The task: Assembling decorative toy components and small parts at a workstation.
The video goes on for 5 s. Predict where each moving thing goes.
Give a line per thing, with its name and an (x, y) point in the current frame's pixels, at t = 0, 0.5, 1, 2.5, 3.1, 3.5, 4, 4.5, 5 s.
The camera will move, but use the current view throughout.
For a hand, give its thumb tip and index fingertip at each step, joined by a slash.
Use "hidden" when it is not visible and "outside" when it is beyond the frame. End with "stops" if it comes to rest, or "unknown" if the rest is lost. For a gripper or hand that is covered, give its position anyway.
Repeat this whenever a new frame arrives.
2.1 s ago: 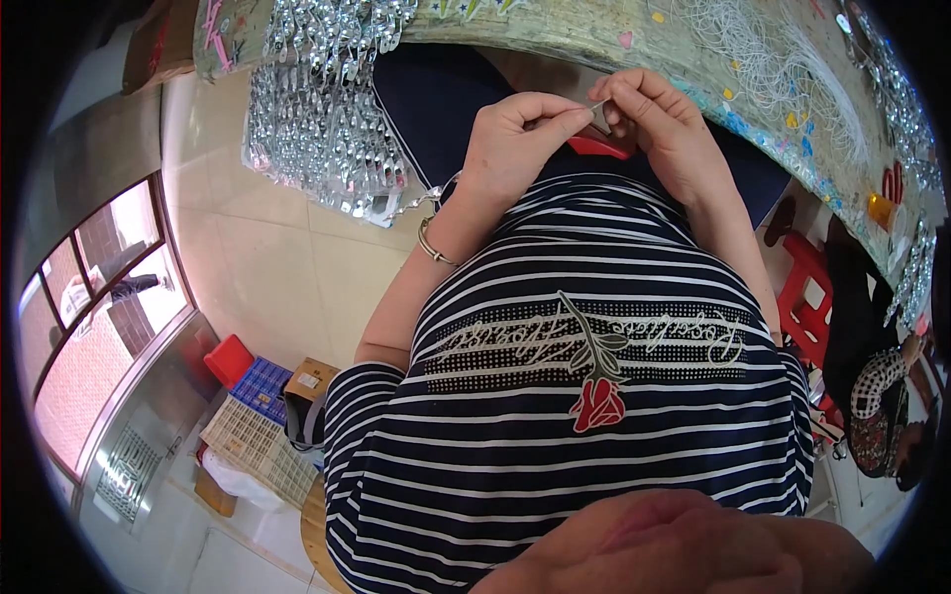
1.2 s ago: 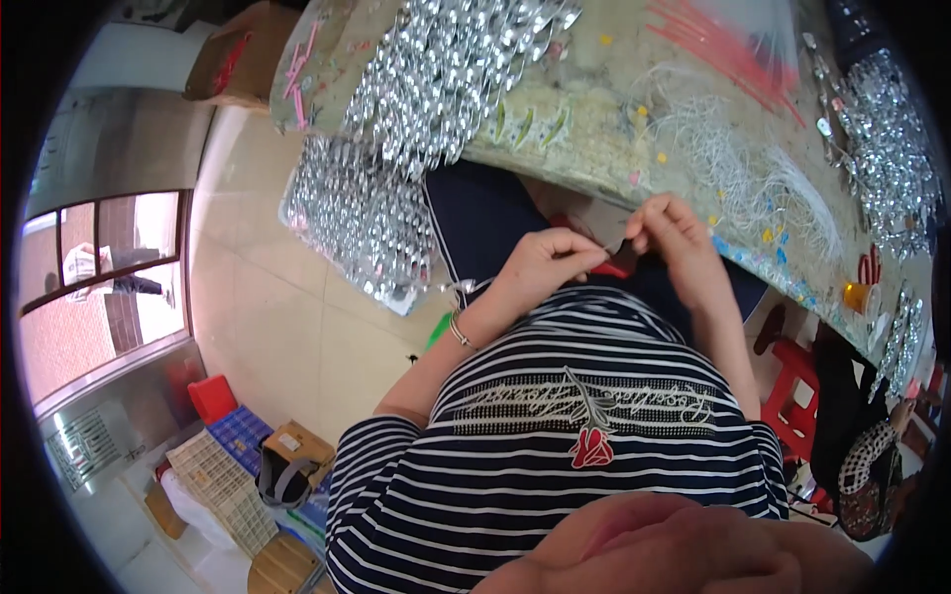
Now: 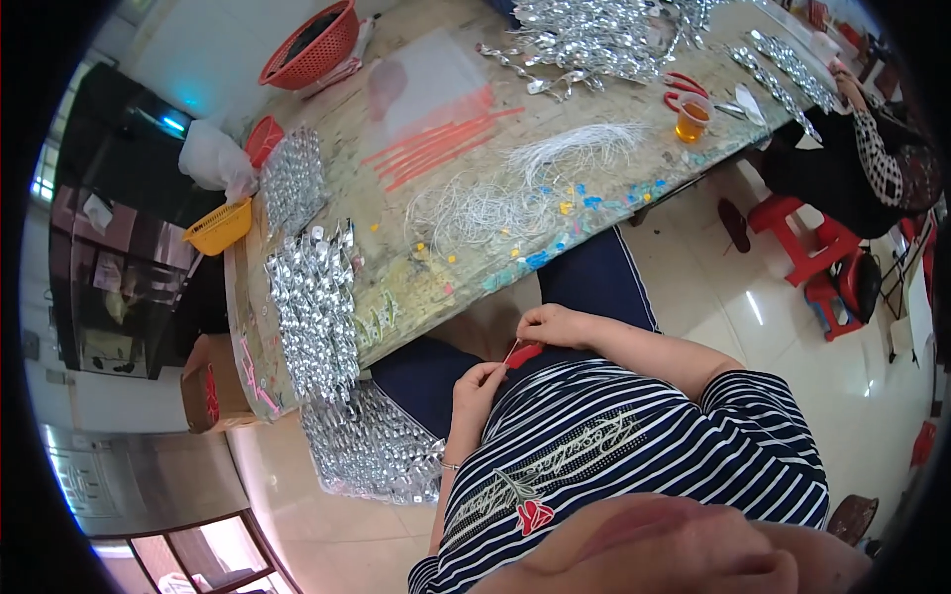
left hand: (502, 370)/(505, 368) (496, 377)/(498, 370) (497, 383)/(499, 372) (509, 348)/(512, 346) (498, 358)/(501, 356) (499, 354)/(502, 353) stops
right hand: (519, 336)/(518, 339) (512, 341)/(513, 346) (508, 349)/(511, 353) (512, 335)/(512, 341) (501, 346)/(502, 350) stops

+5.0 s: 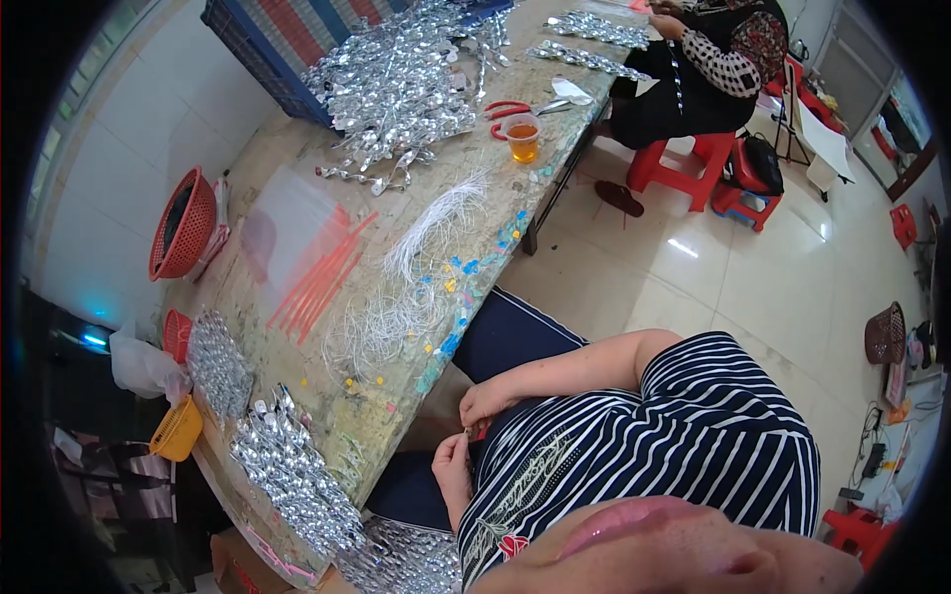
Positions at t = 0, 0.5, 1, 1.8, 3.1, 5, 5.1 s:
clear plastic cup of tea: (523, 140) (523, 140) (523, 140) (523, 140) (523, 140) (499, 152) (500, 156)
right hand: (463, 427)/(469, 430) (464, 427)/(468, 431) (464, 428)/(469, 431) (466, 427)/(470, 431) (463, 422)/(469, 428) (489, 160)/(495, 127) (488, 165)/(492, 131)

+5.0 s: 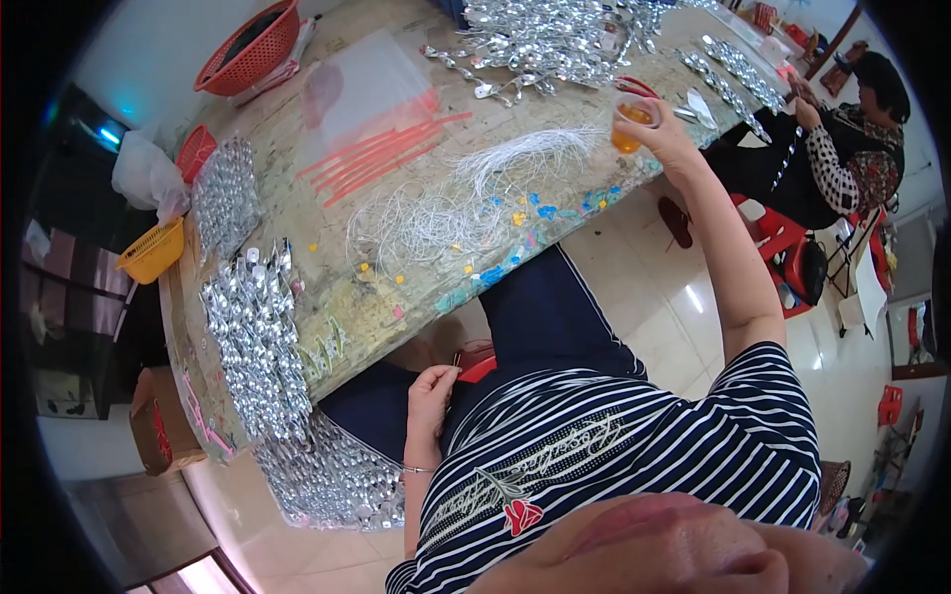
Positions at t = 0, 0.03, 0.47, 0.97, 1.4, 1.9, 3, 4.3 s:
clear plastic cup of tea: (630, 125) (630, 129) (585, 159) (536, 221) (529, 249) (527, 251) (569, 357) (570, 435)
right hand: (621, 127)/(633, 101) (618, 130)/(629, 103) (572, 186)/(575, 127) (540, 296)/(510, 156) (548, 370)/(478, 154) (546, 378)/(466, 195) (581, 463)/(484, 296) (476, 469)/(374, 330)

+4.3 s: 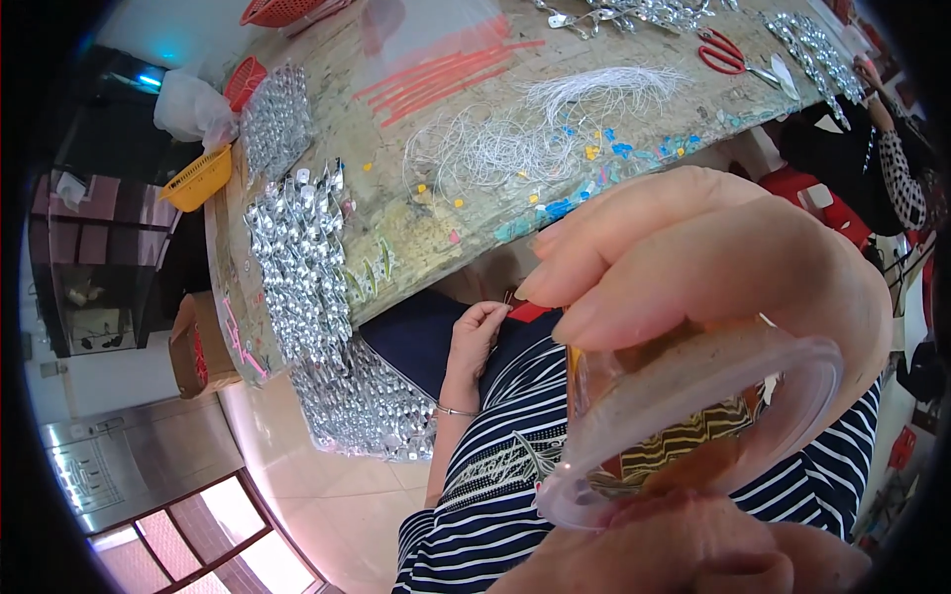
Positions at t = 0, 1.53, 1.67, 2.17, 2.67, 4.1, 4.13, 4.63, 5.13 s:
clear plastic cup of tea: (676, 408) (669, 275) (655, 281) (661, 318) (668, 396) (695, 225) (693, 208) (730, 81) (729, 65)
right hand: (537, 431)/(428, 226) (496, 287)/(429, 184) (486, 281)/(425, 184) (460, 268)/(408, 190) (481, 386)/(420, 286) (679, 328)/(647, 169) (674, 308)/(644, 154) (714, 87)/(710, 64) (715, 59)/(716, 46)

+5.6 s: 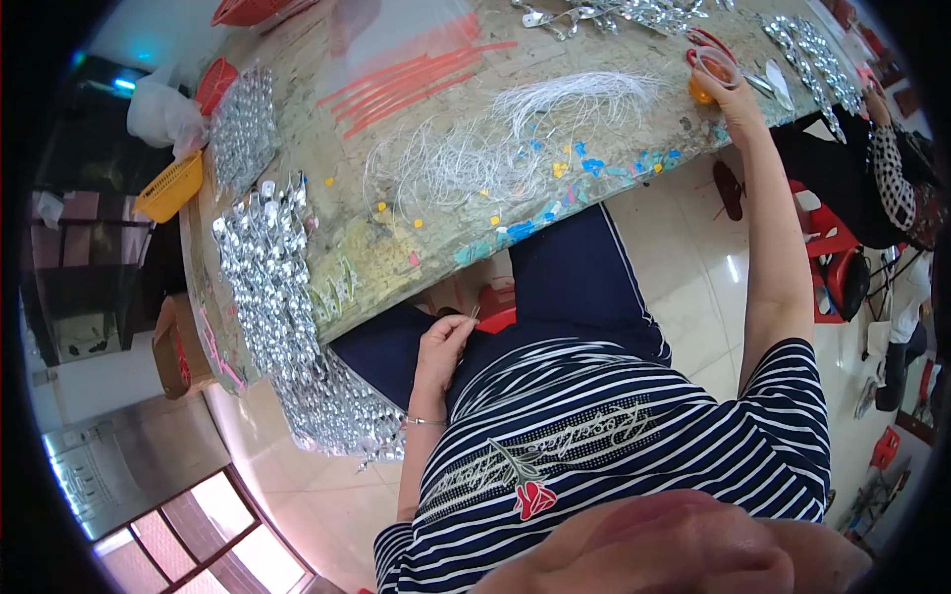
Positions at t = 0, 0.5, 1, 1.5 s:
clear plastic cup of tea: (709, 79) (665, 107) stops
short piece of white string: (474, 312) (463, 314) (460, 329) (436, 322)
left hand: (470, 323)/(473, 323) (459, 327)/(462, 325) (460, 337)/(462, 332) (438, 361)/(442, 351)
right hand: (698, 74)/(704, 59) (712, 149)/(701, 132) (468, 331)/(460, 322) (434, 282)/(435, 288)

